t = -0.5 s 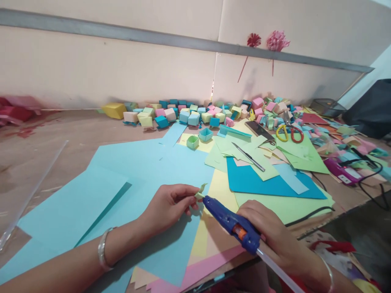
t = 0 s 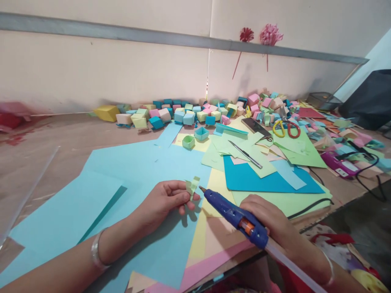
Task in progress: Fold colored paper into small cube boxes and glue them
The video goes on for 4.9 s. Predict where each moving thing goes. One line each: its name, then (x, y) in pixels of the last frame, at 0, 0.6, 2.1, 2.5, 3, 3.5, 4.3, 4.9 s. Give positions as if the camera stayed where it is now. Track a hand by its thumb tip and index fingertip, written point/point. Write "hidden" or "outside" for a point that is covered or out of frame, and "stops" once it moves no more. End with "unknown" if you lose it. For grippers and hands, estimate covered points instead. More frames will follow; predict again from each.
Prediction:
blue hot glue gun: (236, 217) (232, 228) (224, 218) (219, 213) (232, 191) (236, 178) (216, 187) (218, 185)
small light green folded paper box: (192, 187) (192, 203) (193, 195) (194, 196) (192, 191) (200, 197) (203, 208) (203, 210)
left hand: (196, 196)/(195, 199) (194, 210)/(203, 199) (198, 204)/(201, 210) (188, 204)/(201, 195) (196, 200)/(197, 209) (198, 208)/(203, 206) (198, 214)/(201, 219) (201, 216)/(204, 224)
right hand: (251, 230)/(238, 223) (251, 234)/(237, 217) (243, 213)/(233, 207) (239, 211)/(230, 206) (254, 194)/(240, 188) (218, 213)/(221, 187) (201, 215)/(207, 203) (207, 210)/(209, 203)

